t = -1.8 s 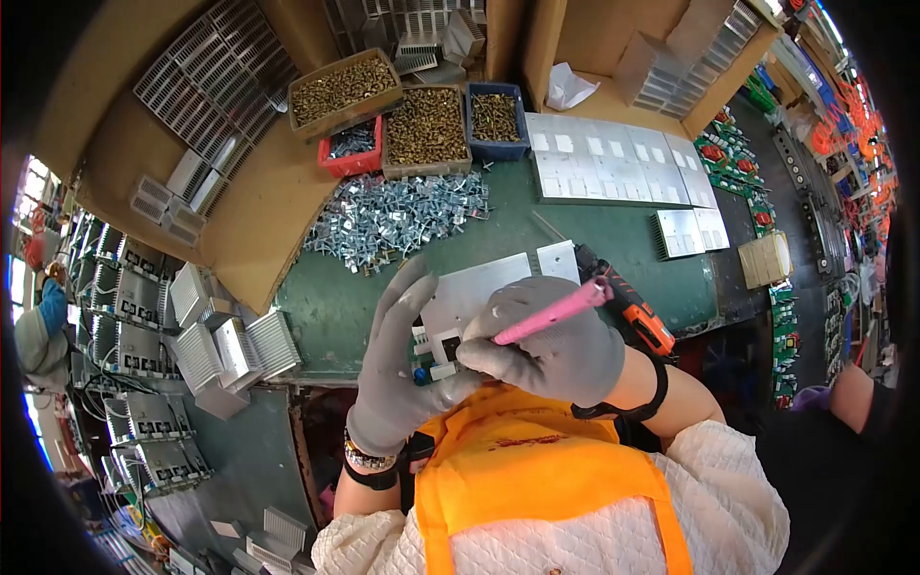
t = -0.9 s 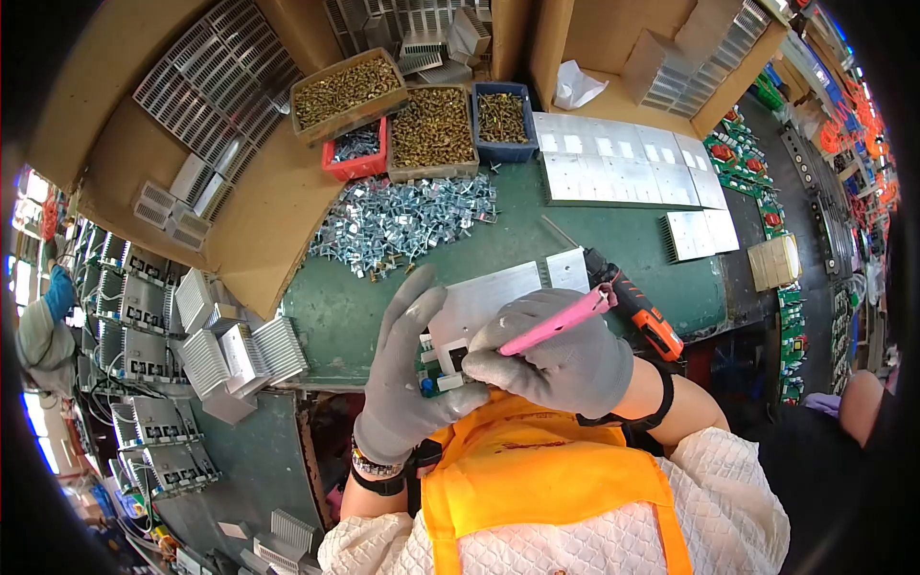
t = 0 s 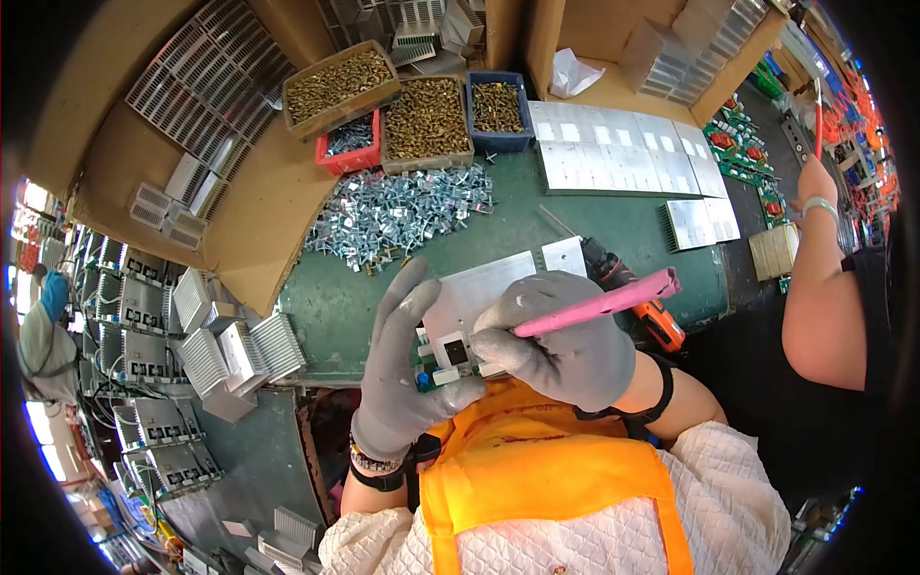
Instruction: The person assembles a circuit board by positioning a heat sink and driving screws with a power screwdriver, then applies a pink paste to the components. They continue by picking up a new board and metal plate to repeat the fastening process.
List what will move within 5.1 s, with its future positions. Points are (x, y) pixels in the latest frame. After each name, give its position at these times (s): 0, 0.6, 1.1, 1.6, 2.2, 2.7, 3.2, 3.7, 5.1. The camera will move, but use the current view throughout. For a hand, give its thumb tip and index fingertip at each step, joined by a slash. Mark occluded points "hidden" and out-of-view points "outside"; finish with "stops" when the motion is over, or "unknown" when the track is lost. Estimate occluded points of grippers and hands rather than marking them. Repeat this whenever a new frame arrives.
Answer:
pink stick tool: (589, 309) (672, 279) (658, 288) (646, 284) (623, 351) (629, 262) (540, 202) stops
green circuit board with heat sinks: (486, 309) (495, 313) (497, 311) (495, 313) (494, 317) (490, 311) (485, 309) (497, 297) (518, 312)
black and orange power screwdriver: (635, 296) (635, 296) (635, 296) (635, 296) (635, 296) (635, 296) (627, 296) (622, 296) (605, 438)
left hand: (493, 392)/(433, 283) (491, 391)/(429, 286) (488, 391)/(428, 284) (489, 394)/(426, 284) (490, 402)/(418, 288) (492, 387)/(464, 358) (476, 392)/(434, 349) (462, 348)/(449, 314) (501, 276)/(504, 264)
right hand: (484, 349)/(490, 337) (563, 306)/(559, 313) (555, 319)/(554, 317) (544, 322)/(543, 320) (505, 378)/(501, 362) (619, 245)/(612, 231) (576, 232)/(566, 191) (620, 341)/(633, 313) (583, 489)/(586, 412)

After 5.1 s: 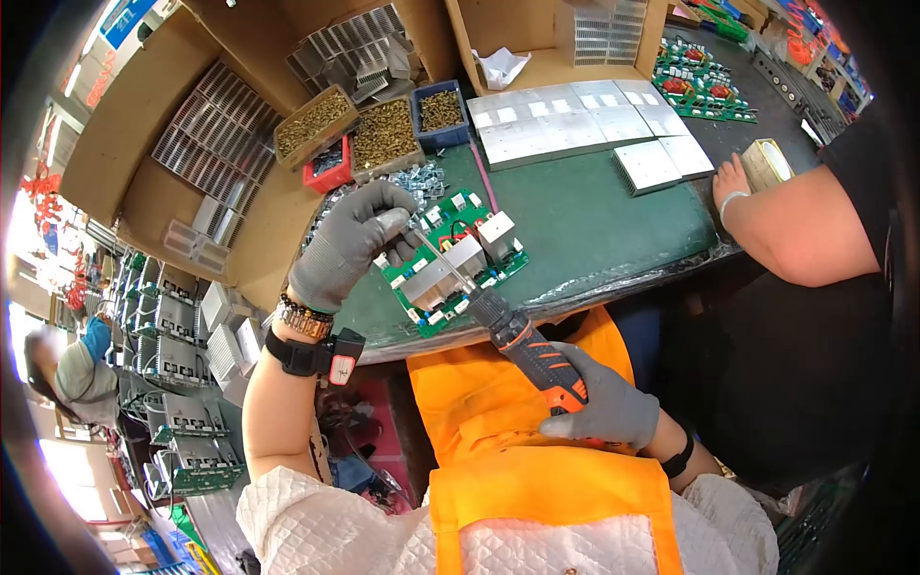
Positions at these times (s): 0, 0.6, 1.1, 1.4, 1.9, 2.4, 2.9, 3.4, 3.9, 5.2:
green circuit board with heat sinks: (450, 259) (450, 259) (450, 259) (450, 259) (463, 254) (466, 251) stops
black and orange power screwdriver: (532, 354) (541, 363) (554, 387) (549, 380) (574, 379) (569, 374) (564, 371) (561, 371) (557, 374) (546, 369)
small metal clip with screw: (410, 226) (413, 238) (424, 257) (439, 261) (479, 282) (475, 279) (471, 281) (470, 280) (471, 279) hidden
left hand: (402, 213)/(409, 207) (412, 230)/(420, 230) (417, 255)/(427, 252) (428, 257)/(433, 245) (461, 298)/(460, 239) (460, 292)/(453, 234) (461, 290)/(454, 232) (463, 286)/(454, 235) (461, 286)/(453, 234) (447, 292)/(457, 232)
right hand: (539, 431)/(541, 351) (548, 440)/(549, 361) (603, 443)/(543, 409) (561, 454)/(554, 384) (578, 437)/(582, 381) (573, 431)/(578, 376) (569, 431)/(571, 375) (564, 429)/(571, 376) (562, 435)/(557, 391) (554, 435)/(556, 375)

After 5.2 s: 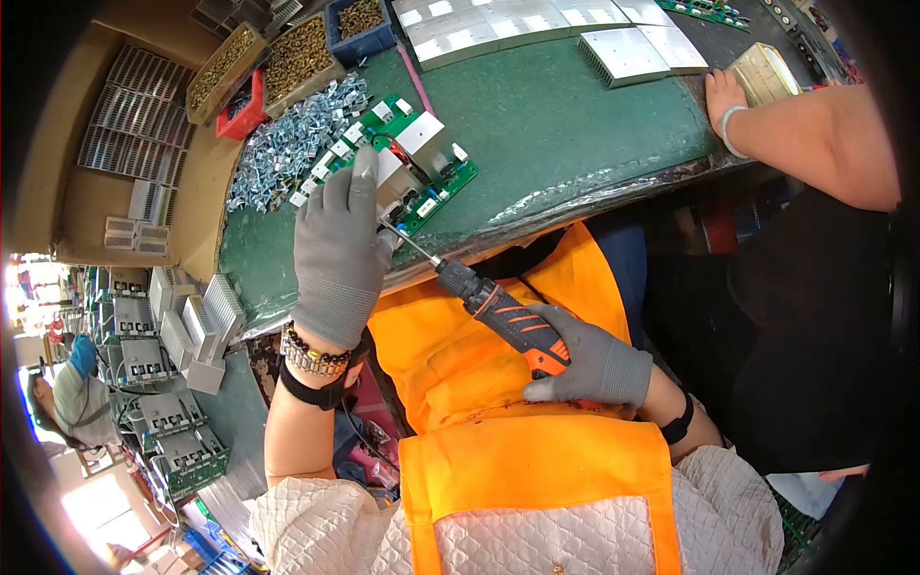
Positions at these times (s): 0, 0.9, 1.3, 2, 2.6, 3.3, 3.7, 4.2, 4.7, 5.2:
black and orange power screwdriver: (507, 316) (506, 317) (507, 318) (532, 313) (531, 307) hidden hidden (534, 312) stops
left hand: (373, 227)/(367, 149) (374, 226)/(367, 146) (373, 225)/(367, 148) (372, 214)/(371, 147) (389, 227)/(367, 146) (392, 216)/(368, 145) (391, 216)/(370, 145) (372, 216)/(368, 140) (367, 214)/(370, 139) (366, 211)/(369, 140)
right hand: (527, 399)/(527, 315) (522, 399)/(525, 316) (523, 398)/(527, 318) (545, 392)/(547, 319) (542, 388)/(546, 311) unknown

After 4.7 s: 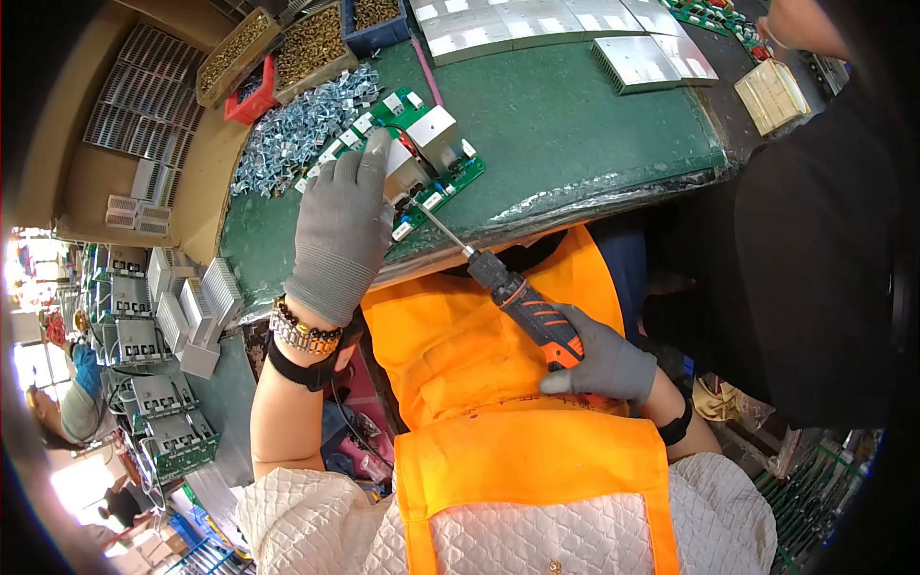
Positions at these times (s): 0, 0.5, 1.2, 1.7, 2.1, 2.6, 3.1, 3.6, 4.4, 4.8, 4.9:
green circuit board with heat sinks: (400, 158) (400, 157) (400, 156) (399, 157) (400, 156) (399, 159) (386, 171) stops
black and orange power screwdriver: (530, 309) (530, 309) (522, 315) (521, 315) (517, 317) (516, 317) (582, 297) (594, 272) (580, 256) (518, 253) (483, 267)
left hand: (373, 204)/(381, 129) (372, 201)/(380, 130) (374, 202)/(385, 131) (374, 200)/(385, 130) (377, 202)/(385, 133) (373, 199)/(384, 132) (317, 98)/(323, 56) (345, 21)/(352, 12) (344, 82)/(347, 79) (278, 71)/(292, 66) (272, 104)/(299, 91)
right hand: (540, 389)/(543, 316) (539, 388)/(543, 316) (528, 398)/(527, 338) (532, 387)/(537, 314) (528, 395)/(527, 332) (533, 398)/(517, 339) (598, 390)/(575, 324) (616, 362)/(586, 289) (613, 321)/(592, 280) (545, 350)/(538, 275) (496, 383)/(497, 277)

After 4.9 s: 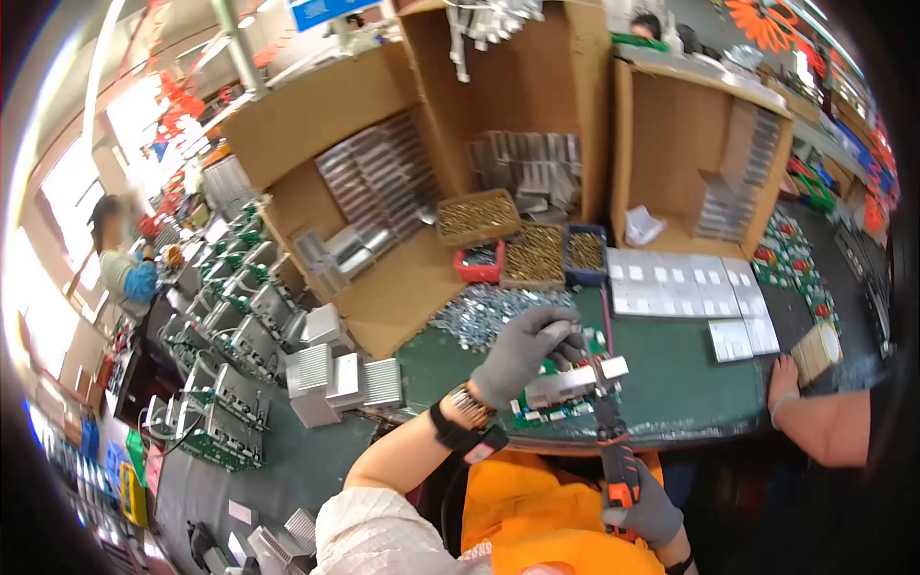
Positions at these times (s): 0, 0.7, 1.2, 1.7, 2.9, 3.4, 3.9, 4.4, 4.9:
black and orange power screwdriver: (615, 453) (594, 479) (596, 488) (595, 490) (588, 505) (585, 504) (581, 503) (574, 505) (572, 504)
small metal clip with screw: hidden (548, 367) (552, 373) (549, 379) (552, 410) stops
left hand: (565, 321)/(575, 320) (540, 366)/(553, 356) (550, 382)/(553, 363) (550, 390)/(550, 370) (531, 416)/(557, 371) (533, 415)/(560, 371) (536, 413)/(559, 370) (536, 407)/(559, 369) (536, 405)/(558, 368)
right hand: (601, 515)/(615, 462) (581, 541)/(599, 483) (582, 547)/(597, 492) (583, 550)/(599, 494) (579, 552)/(583, 519) (578, 548)/(578, 517) (580, 547)/(571, 522) (561, 551)/(564, 527) (557, 547)/(562, 525)

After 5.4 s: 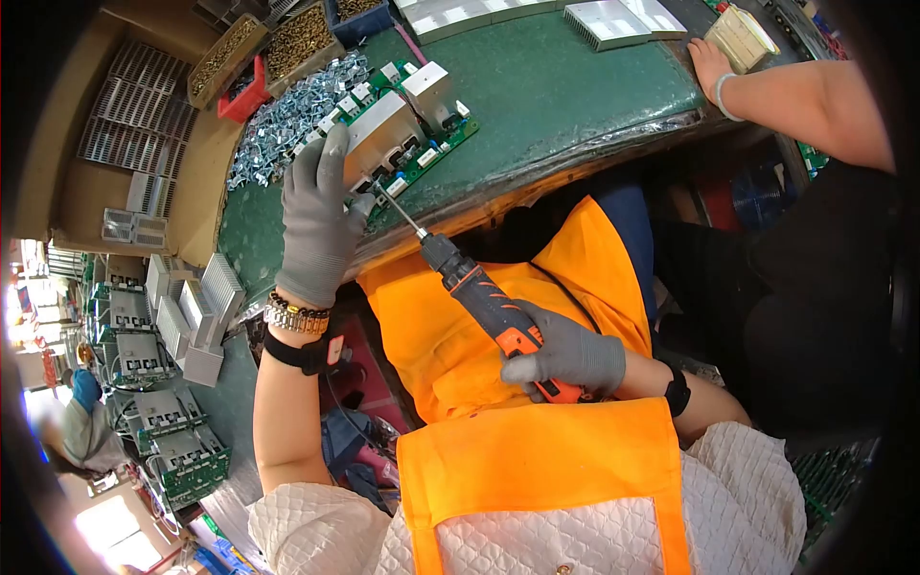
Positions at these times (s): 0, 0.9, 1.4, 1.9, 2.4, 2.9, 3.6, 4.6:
black and orange power screwdriver: (489, 299) (487, 299) (485, 298) (486, 299) (484, 298) (488, 292) (489, 292) (586, 137)
left hand: (358, 196)/(343, 126) (348, 195)/(342, 123) (339, 190)/(346, 119) (339, 193)/(348, 121) (339, 188)/(346, 115) (342, 186)/(350, 118) (338, 185)/(346, 117) (369, 1)/(369, 2)
right hand: (501, 378)/(498, 332) (501, 375)/(498, 334) (506, 376)/(497, 342) (503, 378)/(498, 341) (501, 378)/(498, 339) (506, 367)/(496, 331) (517, 364)/(507, 335) (648, 195)/(562, 170)

